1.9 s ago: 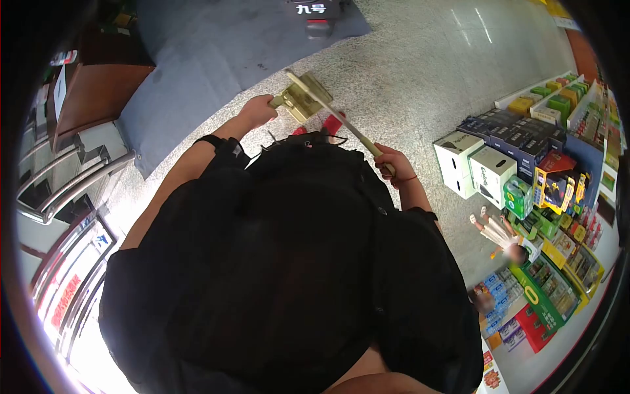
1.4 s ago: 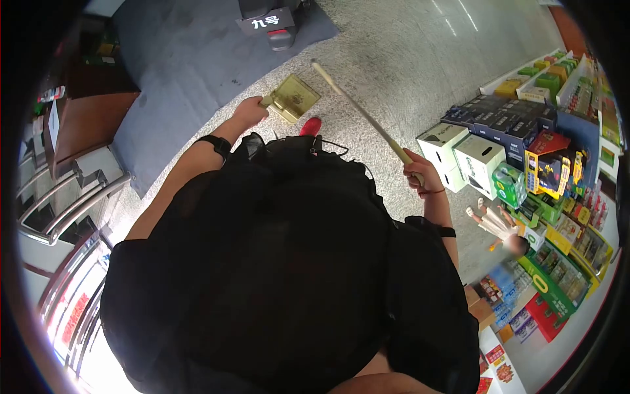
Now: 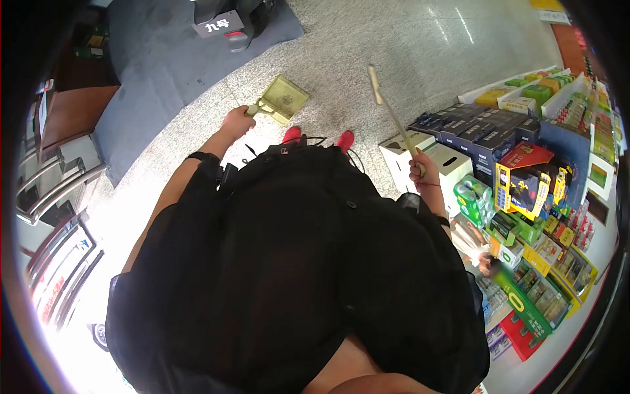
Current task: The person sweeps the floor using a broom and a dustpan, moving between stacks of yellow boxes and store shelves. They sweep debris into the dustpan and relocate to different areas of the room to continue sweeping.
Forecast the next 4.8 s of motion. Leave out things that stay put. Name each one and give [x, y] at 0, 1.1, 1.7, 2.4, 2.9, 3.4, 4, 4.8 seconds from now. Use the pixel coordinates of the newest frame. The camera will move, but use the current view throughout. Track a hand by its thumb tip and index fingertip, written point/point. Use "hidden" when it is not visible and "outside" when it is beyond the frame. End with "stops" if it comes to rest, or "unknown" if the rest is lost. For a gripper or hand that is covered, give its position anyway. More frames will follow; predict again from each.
olive-green long-handled dustpan: [281, 100] [380, 89] [394, 67] [397, 42] [386, 62] [377, 80] [382, 43] [390, 15]
pale green long-handled broom: [390, 112] [426, 114] [469, 105] [438, 64] [459, 90] [433, 109] [458, 68] [434, 25]
left hand: [252, 123]/[252, 117] [362, 101]/[355, 94] [367, 74]/[361, 67] [373, 50]/[368, 45] [362, 72]/[357, 68] [350, 96]/[346, 92] [358, 56]/[352, 53] [376, 25]/[370, 23]
right hand: [415, 156]/[412, 148] [459, 151]/[451, 139] [474, 123]/[475, 126] [467, 102]/[457, 95] [470, 121]/[469, 118] [452, 145]/[447, 140] [482, 99]/[477, 95] [479, 54]/[467, 50]

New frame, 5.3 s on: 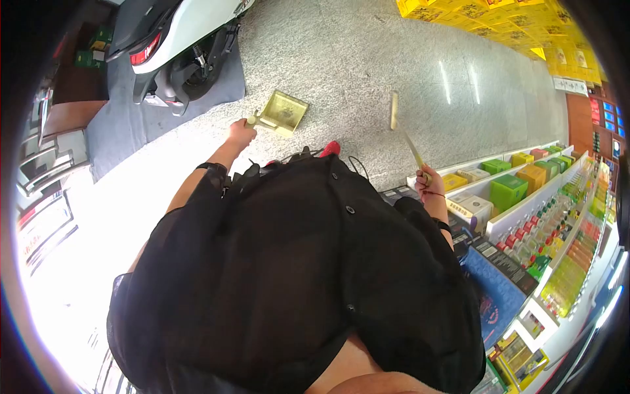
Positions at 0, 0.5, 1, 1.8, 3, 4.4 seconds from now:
olive-green long-handled dustpan: [282, 112] [312, 96] [317, 70] [325, 16] outside outside
pale green long-handled broom: [406, 137] [387, 109] [397, 76] [377, 14] outside outside
left hand: [254, 134]/[253, 124] [285, 116]/[282, 109] [289, 87]/[284, 82] [307, 30]/[302, 28] outside outside
right hand: [424, 166]/[423, 166] [407, 151]/[405, 145] [443, 118]/[434, 110] [413, 42]/[409, 41] [445, 7]/[436, 5] outside

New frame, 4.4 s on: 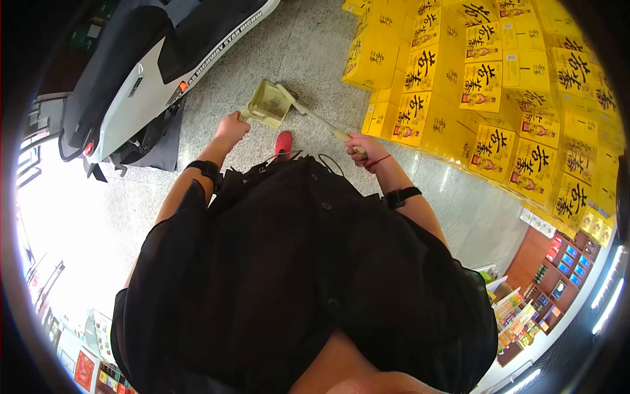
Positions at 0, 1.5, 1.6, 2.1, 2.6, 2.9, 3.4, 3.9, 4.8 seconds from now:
olive-green long-handled dustpan: [268, 105] [306, 53] [310, 54] [314, 53] [305, 62] [291, 75] [274, 109] [286, 114] [362, 159]
pale green long-handled broom: [315, 116] [374, 22] [383, 9] [372, 9] [349, 49] [353, 32] [349, 84] [340, 130] [407, 168]
left hand: [247, 127]/[245, 119] [276, 74]/[274, 71] [279, 77]/[276, 74] [285, 83]/[281, 81] [273, 91]/[269, 87] [258, 113]/[253, 108] [235, 142]/[235, 135] [253, 131]/[252, 124] [339, 167]/[334, 159]
right hand: [348, 143]/[345, 138] [419, 32]/[408, 32] [422, 24]/[414, 23] [380, 27]/[379, 26] [391, 56]/[377, 54] [397, 47]/[386, 44] [362, 104]/[363, 104] [385, 154]/[376, 144] [418, 188]/[418, 187]

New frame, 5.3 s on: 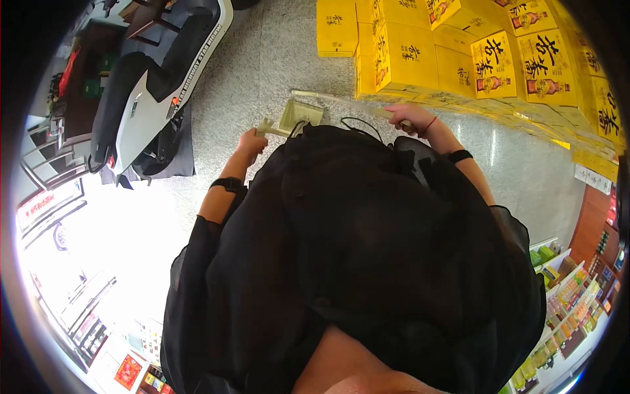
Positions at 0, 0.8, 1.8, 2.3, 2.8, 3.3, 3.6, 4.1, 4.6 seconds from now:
olive-green long-handled dustpan: [299, 117] [296, 170] [299, 224] [321, 219] [356, 214] [394, 215] [408, 216] [432, 215] [446, 210]
pale green long-handled broom: [346, 101] [338, 138] [401, 207] [414, 200] [399, 232] [479, 225] [494, 239] [483, 229] [473, 242]
left hand: [265, 142]/[264, 136] [261, 203]/[258, 195] [275, 250]/[273, 244] [291, 248]/[288, 240] [331, 237]/[326, 228] [359, 236]/[355, 229] [379, 236]/[374, 229] [405, 229]/[402, 221] [423, 215]/[422, 207]
right hand: [392, 120]/[383, 113] [358, 165]/[353, 154] [422, 226]/[421, 219] [415, 220]/[415, 222] [431, 254]/[425, 248] [490, 260]/[488, 250] [494, 248]/[492, 251] [476, 249]/[475, 248] [483, 269]/[480, 259]

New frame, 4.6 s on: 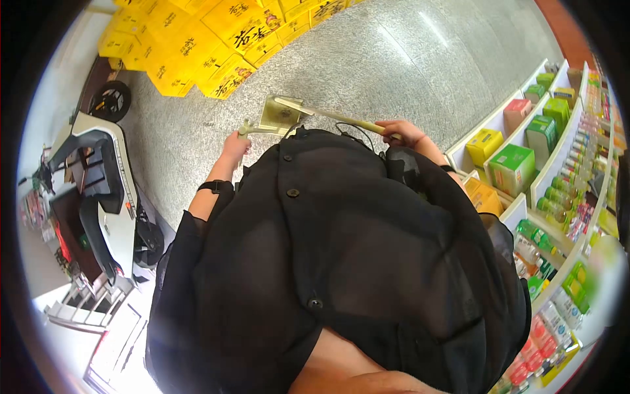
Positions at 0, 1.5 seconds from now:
olive-green long-handled dustpan: [281, 115] [308, 106]
pale green long-handled broom: [330, 115] [348, 150]
left hand: [248, 144]/[247, 137] [265, 107]/[271, 101]
right hand: [384, 132]/[376, 125] [352, 193]/[355, 184]

